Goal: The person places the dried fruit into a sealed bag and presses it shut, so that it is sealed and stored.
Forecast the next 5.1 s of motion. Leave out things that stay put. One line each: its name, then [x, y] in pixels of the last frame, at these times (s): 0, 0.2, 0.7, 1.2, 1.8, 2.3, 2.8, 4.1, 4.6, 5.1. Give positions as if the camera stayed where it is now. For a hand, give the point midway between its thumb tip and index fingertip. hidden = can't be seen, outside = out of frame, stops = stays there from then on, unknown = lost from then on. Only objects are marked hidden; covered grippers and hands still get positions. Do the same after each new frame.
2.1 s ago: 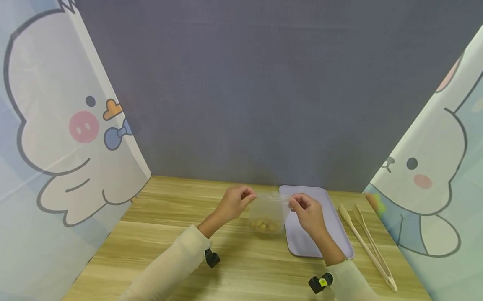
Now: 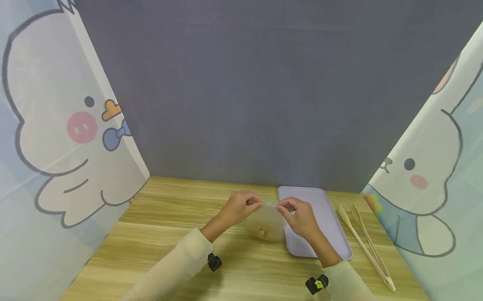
left hand: [262, 209] [263, 210] [265, 211] [268, 210] [270, 210] [261, 206] [261, 203] [255, 198] [252, 205] [247, 208]
right hand: [279, 211] [279, 210] [276, 210] [274, 210] [271, 210] [277, 207] [273, 207] [289, 210] [288, 214] [281, 217]

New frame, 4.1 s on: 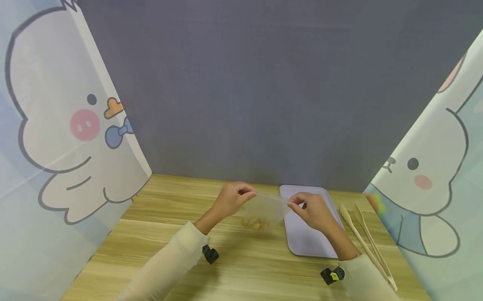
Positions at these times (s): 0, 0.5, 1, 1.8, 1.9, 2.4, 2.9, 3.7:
clear zip bag of dried fruit: [263, 213] [263, 217] [262, 225] [258, 226] [258, 228] [257, 242] stops
left hand: [257, 197] [253, 204] [249, 206] [246, 208] [246, 210] [244, 223] [245, 216] [247, 226]
right hand: [290, 209] [289, 213] [282, 216] [277, 214] [276, 216] [275, 225] [272, 220] [270, 230]

